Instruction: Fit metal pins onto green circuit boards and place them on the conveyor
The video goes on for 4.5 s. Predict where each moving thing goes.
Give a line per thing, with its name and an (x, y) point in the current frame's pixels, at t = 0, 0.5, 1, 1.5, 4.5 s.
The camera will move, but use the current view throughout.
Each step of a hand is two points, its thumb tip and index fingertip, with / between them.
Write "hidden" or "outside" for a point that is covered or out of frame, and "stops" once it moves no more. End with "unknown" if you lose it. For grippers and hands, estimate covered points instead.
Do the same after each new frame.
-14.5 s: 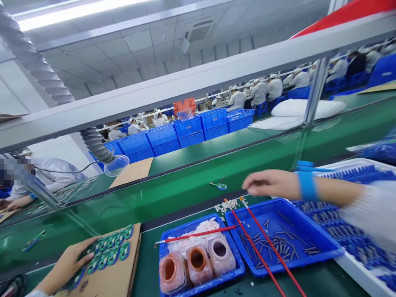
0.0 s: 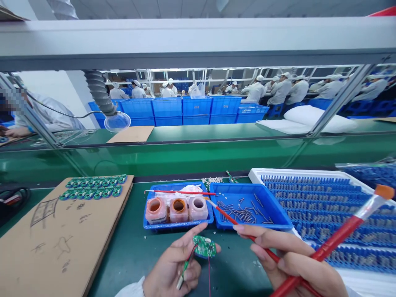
wide red paintbrush: (331, 244) (340, 244) (334, 242) (332, 242) (274, 215)
thin red paintbrush: (260, 244) (267, 246) (265, 244) (265, 244) (273, 250)
green circuit board with wires: (205, 247) (203, 239) (202, 239) (202, 239) (183, 232)
left hand: (193, 244)/(203, 226) (196, 239)/(201, 216) (195, 237)/(200, 215) (193, 235)/(199, 217) (176, 224)/(190, 226)
right hand: (263, 248)/(284, 279) (272, 245)/(297, 281) (272, 243)/(294, 277) (270, 244)/(293, 279) (356, 262)/(301, 258)

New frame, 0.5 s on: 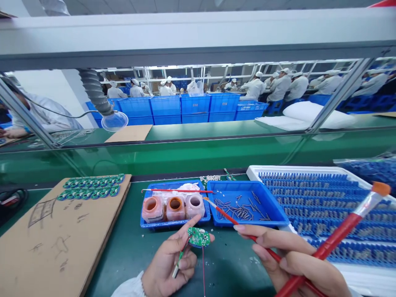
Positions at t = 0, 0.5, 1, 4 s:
wide red paintbrush: (331, 242) (325, 239) (324, 239) (266, 213)
green circuit board with wires: (199, 238) (198, 237) (198, 238) (178, 230)
left hand: (191, 237)/(198, 215) (190, 236)/(197, 214) (189, 234)/(196, 215) (171, 223)/(186, 224)
right hand: (264, 243)/(288, 279) (264, 241)/(286, 274) (263, 241)/(284, 277) (344, 259)/(290, 256)

